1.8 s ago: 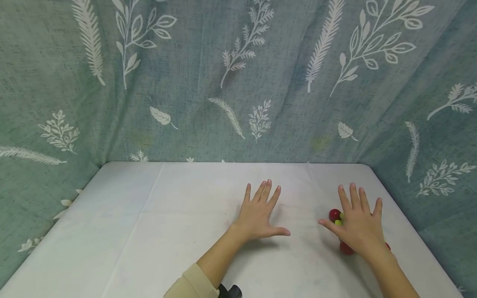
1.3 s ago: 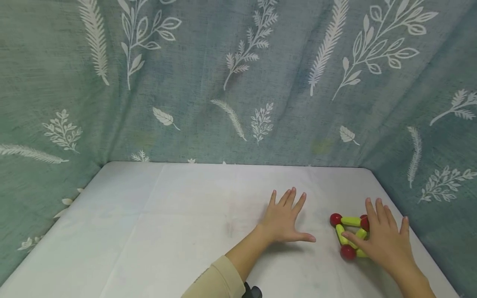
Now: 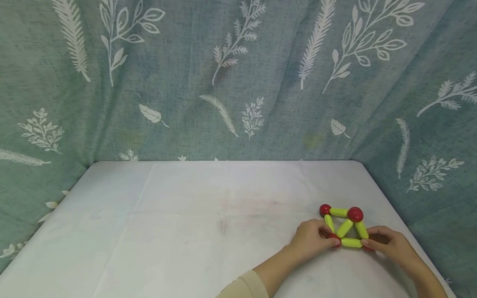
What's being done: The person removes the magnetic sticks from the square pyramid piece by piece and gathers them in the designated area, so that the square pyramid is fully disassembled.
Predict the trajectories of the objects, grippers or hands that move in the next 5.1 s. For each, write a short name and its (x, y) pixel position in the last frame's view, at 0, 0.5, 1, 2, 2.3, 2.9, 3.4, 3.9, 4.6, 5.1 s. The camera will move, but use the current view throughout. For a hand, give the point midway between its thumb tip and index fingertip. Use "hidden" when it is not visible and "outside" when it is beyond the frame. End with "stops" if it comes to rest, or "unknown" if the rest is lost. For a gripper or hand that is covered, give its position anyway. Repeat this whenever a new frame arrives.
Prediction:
red and green magnetic frame: (346, 228) (334, 225) (315, 222) (269, 223) (258, 231) (242, 250) (244, 251) (245, 253) (247, 258) (248, 260)
red magnetic ball: (355, 214) (343, 211) (323, 208) (274, 210) (263, 218) (248, 236) (246, 237) (245, 236) (247, 240) (248, 242)
lime green magnetic stick: hidden hidden hidden (264, 207) (252, 215) (239, 230) hidden hidden hidden (242, 234)
lime green magnetic stick: hidden hidden hidden hidden (271, 214) (258, 230) (255, 231) (256, 233) (263, 238) (263, 238)
lime green magnetic stick: (361, 230) (349, 226) (329, 222) (283, 224) (271, 232) (257, 249) (256, 249) (258, 259) (258, 267) (259, 267)
left hand: (326, 238) (314, 235) (296, 231) (249, 235) (236, 244) (232, 240) (243, 234) (243, 236) (242, 238) (236, 233)
right hand: (353, 236) (341, 233) (322, 229) (278, 232) (266, 240) (244, 251) (245, 251) (252, 234) (251, 238) (242, 237)

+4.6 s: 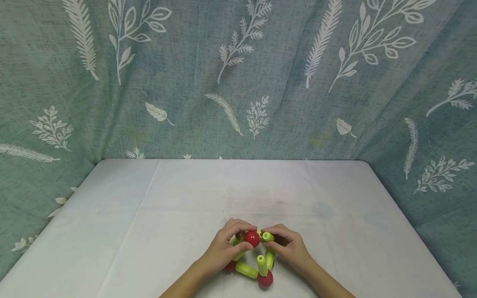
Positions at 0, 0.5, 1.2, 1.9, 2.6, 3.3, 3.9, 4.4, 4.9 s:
red and green magnetic frame: (252, 255) (252, 255) (251, 256) (253, 253) (253, 254) (252, 251) (249, 234) stops
red magnetic ball: (252, 238) (252, 240) (251, 243) (252, 239) (243, 243) (241, 243) (241, 237) (248, 236) (241, 228)
lime green magnetic stick: hidden (246, 233) (244, 222) (247, 219) (247, 220) (247, 220) (229, 214) stops
lime green magnetic stick: (267, 237) (267, 237) (266, 238) (267, 236) (267, 237) (268, 236) (252, 212) stops
lime green magnetic stick: (262, 265) (263, 265) (263, 267) (264, 263) (261, 265) (261, 265) (267, 233) stops
left hand: (246, 236) (240, 231) (231, 222) (235, 252) (234, 242) (234, 242) (236, 236) (242, 235) (238, 230)
right hand: (255, 236) (246, 235) (241, 241) (243, 238) (246, 239) (253, 273) (265, 241) (243, 249) (238, 251)

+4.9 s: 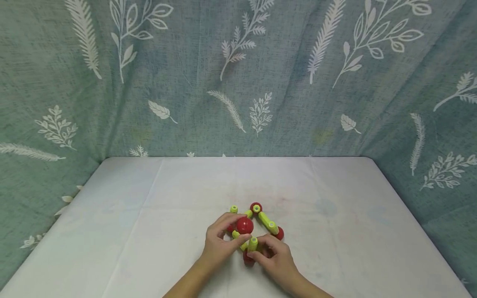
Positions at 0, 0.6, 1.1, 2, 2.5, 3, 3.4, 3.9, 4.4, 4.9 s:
red and green magnetic frame: (253, 231) (253, 230) (254, 225) (256, 221) (256, 221) (256, 221) (256, 223) (258, 227) stops
red magnetic ball: (244, 226) (220, 194) (218, 178) (217, 172) stops
lime green magnetic stick: (233, 211) (232, 215) (232, 213) (235, 216) (235, 215) (235, 215) (235, 217) (238, 228) (240, 227) (236, 224)
lime green magnetic stick: (274, 228) (273, 226) (273, 218) (275, 209) stops
left hand: (242, 228) (215, 193) (212, 178) (209, 171) (211, 171) (208, 172) (216, 191) (234, 235) (235, 237) (233, 231)
right hand: (241, 248) (238, 255) (246, 246) (254, 237) (253, 238) (254, 238) (254, 239) (261, 242) (265, 239) (266, 241)

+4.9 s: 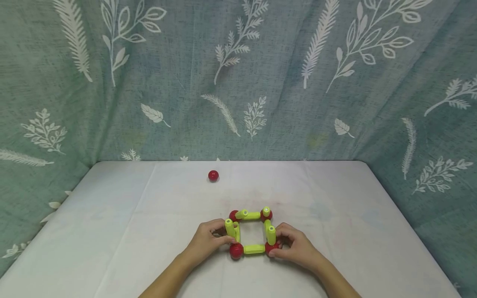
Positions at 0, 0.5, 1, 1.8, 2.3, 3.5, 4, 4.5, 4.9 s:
lime green magnetic stick: (230, 229) (220, 213) (213, 196) stops
lime green magnetic stick: (242, 214) (242, 213) (242, 213) (242, 213) (242, 213) (237, 201) (231, 193) (220, 192) (203, 192)
left hand: (227, 237) (216, 211) (208, 197) (207, 194) (207, 194) (234, 201) (225, 191) (215, 192) (199, 193)

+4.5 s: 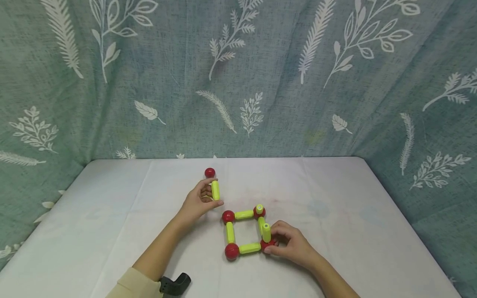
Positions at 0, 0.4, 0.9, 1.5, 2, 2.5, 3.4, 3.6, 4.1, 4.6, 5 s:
red and green magnetic frame: (247, 231) (247, 231) (248, 230) (248, 230) (248, 230) (248, 232) (253, 238) (258, 239) stops
lime green magnetic stick: (215, 190) (198, 190) (195, 192) stops
lime green magnetic stick: (259, 209) (259, 208) (260, 208) (260, 208) (260, 208) (260, 210) (247, 209) (247, 211) (244, 211) (242, 208) (237, 202)
left hand: (211, 190) (195, 191) (190, 192) (190, 189) (226, 193) (253, 212) (238, 217) (238, 219) (239, 215) (238, 214) (232, 203)
right hand: (256, 243) (257, 243) (257, 243) (257, 242) (256, 245) (257, 244) (263, 223) stops

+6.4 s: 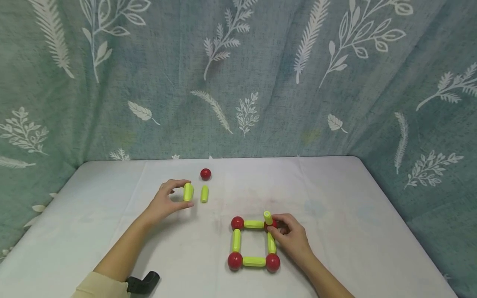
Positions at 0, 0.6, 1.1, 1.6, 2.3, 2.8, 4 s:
red and green magnetic frame: (254, 243) (254, 242) (254, 242) (250, 246) (250, 249) (245, 236) (253, 242)
lime green magnetic stick: (188, 192) (174, 193) stops
left hand: (183, 192) (170, 191) (169, 191) (172, 189) (228, 231) (221, 227) (237, 209)

